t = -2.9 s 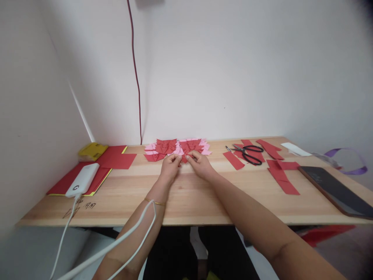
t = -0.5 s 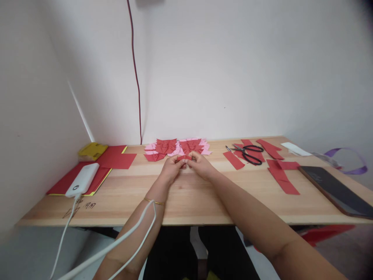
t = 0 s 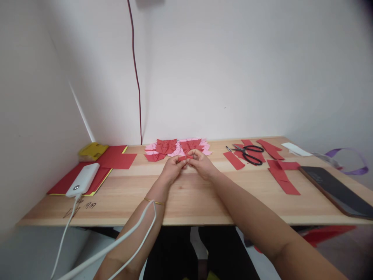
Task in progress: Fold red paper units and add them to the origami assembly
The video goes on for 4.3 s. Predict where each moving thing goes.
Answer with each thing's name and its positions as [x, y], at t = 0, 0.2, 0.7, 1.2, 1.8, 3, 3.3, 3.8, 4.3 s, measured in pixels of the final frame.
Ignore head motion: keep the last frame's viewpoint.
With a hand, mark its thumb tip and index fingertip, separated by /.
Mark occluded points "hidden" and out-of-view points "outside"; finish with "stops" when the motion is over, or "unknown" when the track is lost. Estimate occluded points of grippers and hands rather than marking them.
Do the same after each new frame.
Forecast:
left hand: [189, 161]/[187, 163] [189, 162]/[187, 164] [187, 162]/[186, 163] [187, 162]/[185, 164] [188, 162]/[185, 160] [179, 156]/[175, 157] [176, 154]/[174, 156] [176, 151]/[176, 154] [180, 156]/[175, 159]
right hand: [187, 160]/[189, 155] [187, 161]/[188, 156] [187, 159]/[191, 159] [192, 151]/[196, 153] [185, 160]/[188, 160] [185, 162]/[186, 161] [185, 162]/[185, 161] [185, 159]/[186, 159] [189, 153]/[192, 159]

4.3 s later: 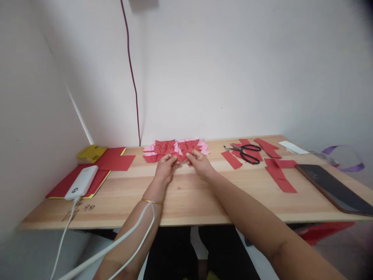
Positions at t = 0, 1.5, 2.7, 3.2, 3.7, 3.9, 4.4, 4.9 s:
white pen with black ends: [233, 153] [233, 153] [233, 153] [235, 156] [236, 158] [230, 145] [199, 164] [202, 160]
left hand: [178, 156]/[173, 160] [184, 159]/[179, 161] [180, 158]/[176, 160] [179, 158]/[174, 161] [180, 159]/[176, 161] [181, 159]/[177, 162] [181, 159]/[177, 161] [184, 159]/[182, 160]
right hand: [187, 154]/[191, 159] [186, 158]/[192, 164] [186, 157]/[187, 161] [215, 142]/[213, 144] [228, 151]/[231, 152] [232, 147]/[235, 144] [193, 155]/[192, 153] [192, 153]/[189, 152]

